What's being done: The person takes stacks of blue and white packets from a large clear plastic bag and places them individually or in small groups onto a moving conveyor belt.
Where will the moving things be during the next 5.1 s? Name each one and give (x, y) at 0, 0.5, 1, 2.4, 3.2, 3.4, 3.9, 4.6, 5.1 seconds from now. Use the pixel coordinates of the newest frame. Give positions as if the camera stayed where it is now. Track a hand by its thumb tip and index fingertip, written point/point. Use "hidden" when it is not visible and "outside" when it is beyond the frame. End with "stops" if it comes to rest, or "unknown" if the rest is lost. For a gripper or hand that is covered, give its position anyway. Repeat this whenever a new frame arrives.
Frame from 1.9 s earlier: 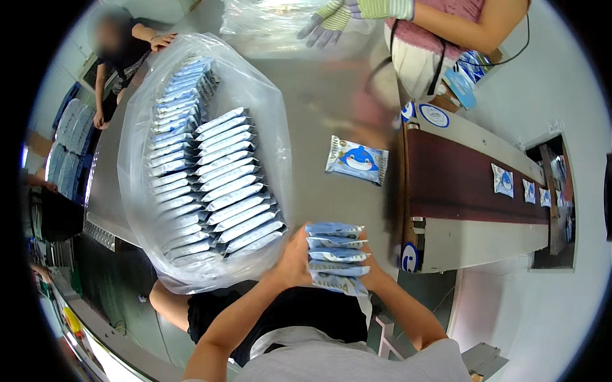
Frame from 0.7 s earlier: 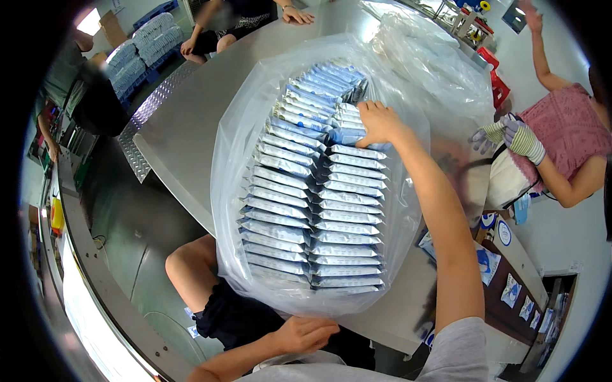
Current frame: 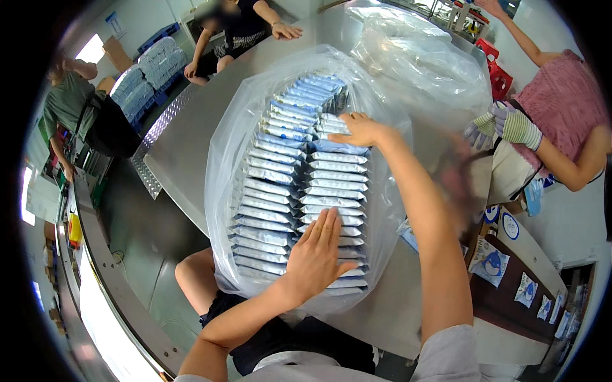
large clear plastic bag of packets: (304, 181) (304, 181) (304, 181) (304, 181) (304, 181) (304, 181) (304, 181) (324, 173) (328, 178)
stack of blue and white packets: hidden (425, 236) (425, 236) (430, 277) (391, 297) (391, 298) (394, 296) (356, 100) (355, 119)
left hand: (357, 260)/(339, 217) (372, 195)/(367, 163) (376, 345)/(386, 331) (426, 309)/(400, 244) (349, 311)/(336, 272) (359, 273)/(341, 224) (367, 195)/(354, 155) (387, 57)/(391, 56) (396, 70)/(404, 70)
right hand: (330, 139)/(344, 119) (389, 122)/(381, 110) (532, 280)/(534, 263) (409, 310)/(454, 252) (392, 319)/(416, 286) (391, 319)/(417, 286) (393, 320)/(421, 284) (364, 119)/(369, 83) (342, 127)/(367, 102)

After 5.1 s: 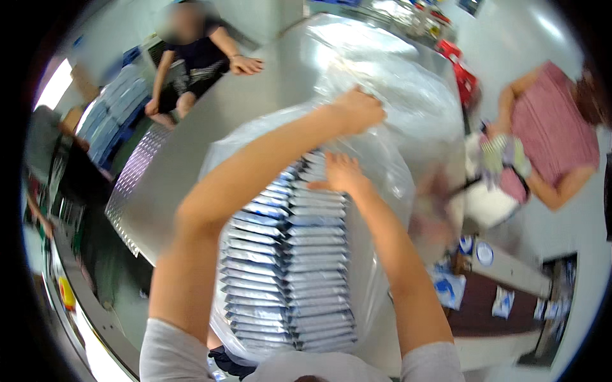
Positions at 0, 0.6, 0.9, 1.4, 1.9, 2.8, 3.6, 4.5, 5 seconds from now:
large clear plastic bag of packets: (301, 234) (288, 238) (288, 238) (288, 238) (288, 238) (288, 238) (288, 238) (305, 220) (301, 220)
stack of blue and white packets: (432, 297) (432, 297) (413, 288) (390, 320) (403, 319) (404, 356) (385, 342) (338, 118) (350, 106)
left hand: (360, 122)/(368, 120) (377, 349)/(384, 340) (399, 306)/(394, 301) (366, 309)/(357, 303) (359, 317)/(358, 310) (388, 374)/(373, 316) (354, 350)/(357, 340) (355, 97)/(361, 95) (365, 136)/(374, 121)
right hand: (308, 187)/(330, 151) (469, 299)/(473, 278) (418, 287)/(437, 264) (394, 331)/(396, 316) (411, 318)/(418, 306) (387, 372)/(418, 324) (381, 358)/(404, 330) (330, 137)/(354, 105) (355, 137)/(376, 103)

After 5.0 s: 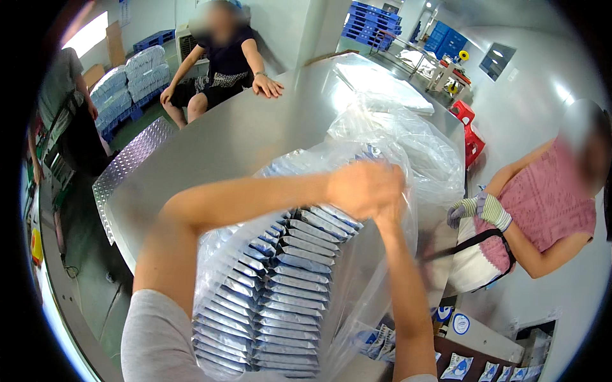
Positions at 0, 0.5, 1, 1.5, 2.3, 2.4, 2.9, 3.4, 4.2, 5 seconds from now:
large clear plastic bag of packets: (292, 263) (289, 255) (290, 256) (285, 270) (268, 289) (273, 287) (277, 277) stops
stack of blue and white packets: (368, 162) (361, 169) (350, 190) (352, 207) (365, 200) stops
stack of blue and white packets: hidden hidden hidden hidden hidden hidden (382, 333) (382, 333) (384, 340) (340, 373)
left hand: (377, 200)/(390, 187) (348, 216)/(350, 207) (337, 169)/(345, 165) (341, 219)/(352, 208) (186, 359)/(173, 326) (199, 369)/(185, 336) (197, 346)/(170, 329) outside/(370, 372) (348, 331)/(328, 306) outside/(333, 349)
right hand: (365, 195)/(394, 166) (360, 186)/(389, 159) (352, 211)/(370, 184) (344, 203)/(358, 181) (366, 346)/(383, 332) (340, 372)/(349, 360) (281, 365)/(301, 344) (479, 368)/(485, 353) (389, 365)/(403, 332) outside/(377, 360)

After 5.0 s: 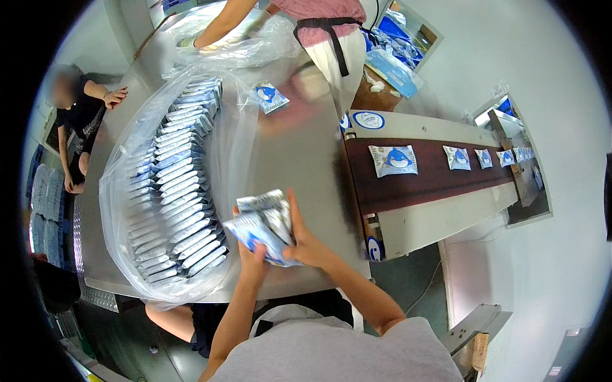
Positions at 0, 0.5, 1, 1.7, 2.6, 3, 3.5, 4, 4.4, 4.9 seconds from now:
large clear plastic bag of packets: (174, 183) (174, 183) (176, 194) (172, 197) stops
stack of blue and white packets: (262, 226) (291, 237) (152, 247) (154, 269) (152, 273) stops
stack of blue and white packets: hidden hidden hidden (298, 179) (298, 179) (305, 171) (298, 168) (282, 180) (259, 189) (290, 226)
left hand: (264, 244)/(245, 211) (211, 271)/(191, 261) (146, 294)/(148, 295) (130, 288)/(130, 285) (224, 275)/(219, 266) (312, 215)/(302, 205) (315, 196)/(299, 194) (286, 184)/(279, 191) (256, 200)/(253, 199) (287, 256)/(268, 214)
right hand: (272, 250)/(290, 194) (304, 254)/(303, 210) (182, 258)/(153, 212) (163, 278)/(140, 260) (446, 162)/(440, 146) (344, 152)/(335, 136) (306, 138)/(307, 136) (284, 175)/(292, 168) (260, 187)/(272, 183) (289, 257)/(296, 196)

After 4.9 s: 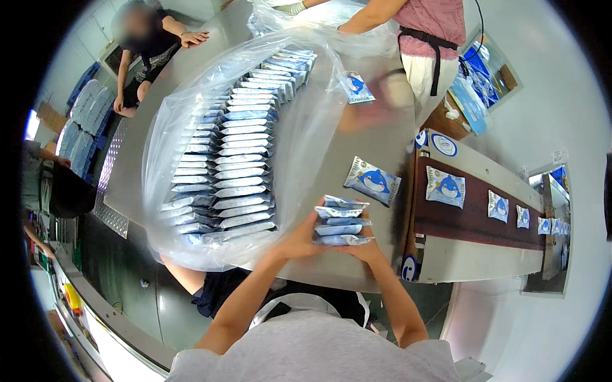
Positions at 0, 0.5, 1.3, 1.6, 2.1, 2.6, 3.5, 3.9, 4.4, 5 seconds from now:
large clear plastic bag of packets: (234, 153) (234, 153) (222, 153) (227, 150) (227, 150) (227, 150) (227, 150) (227, 150) (227, 150) (208, 157)
stack of blue and white packets: (342, 221) (346, 227) (178, 187) (174, 196) stops
stack of blue and white packets: hidden (366, 177) (366, 177) (366, 177) (366, 177) (364, 177) (350, 209) (336, 232) (354, 202) (175, 160)
left hand: (330, 248)/(325, 203) (283, 245)/(271, 219) (134, 163)/(133, 138) (141, 171)/(138, 147) (326, 272)/(334, 261) (373, 188)/(359, 183) (348, 239)/(299, 182) (334, 257)/(331, 223) (182, 122)/(175, 80) (121, 119)/(119, 98)
right hand: (334, 250)/(359, 194) (355, 249)/(369, 210) (176, 212)/(167, 168) (185, 207)/(185, 165) (480, 203)/(479, 185) (383, 188)/(380, 161) (332, 242)/(351, 197) (335, 250)/(348, 208) (356, 228)/(376, 181) (170, 179)/(173, 136)

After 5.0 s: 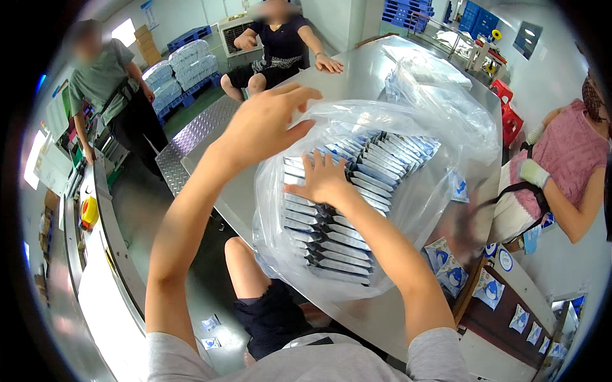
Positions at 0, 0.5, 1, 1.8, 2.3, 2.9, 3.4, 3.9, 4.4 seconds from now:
stack of blue and white packets: (447, 265) (447, 265) (447, 265) (436, 256) (442, 257) (407, 304) (443, 243) (338, 142) (325, 143)
left hand: (309, 121)/(316, 99) (383, 344)/(398, 334) (376, 319)/(391, 308) (445, 265)/(429, 261) (436, 278)/(416, 242) (366, 339)/(380, 315) (339, 118)/(350, 97) (352, 89)/(365, 75) (377, 333)/(402, 315)
right hand: (292, 191)/(310, 153) (337, 215)/(350, 188) (509, 310)/(515, 297) (443, 279)/(445, 254) (424, 276)/(440, 256) (403, 325)/(433, 296) (434, 268)/(460, 230) (313, 156)/(333, 124) (355, 200)/(371, 176)

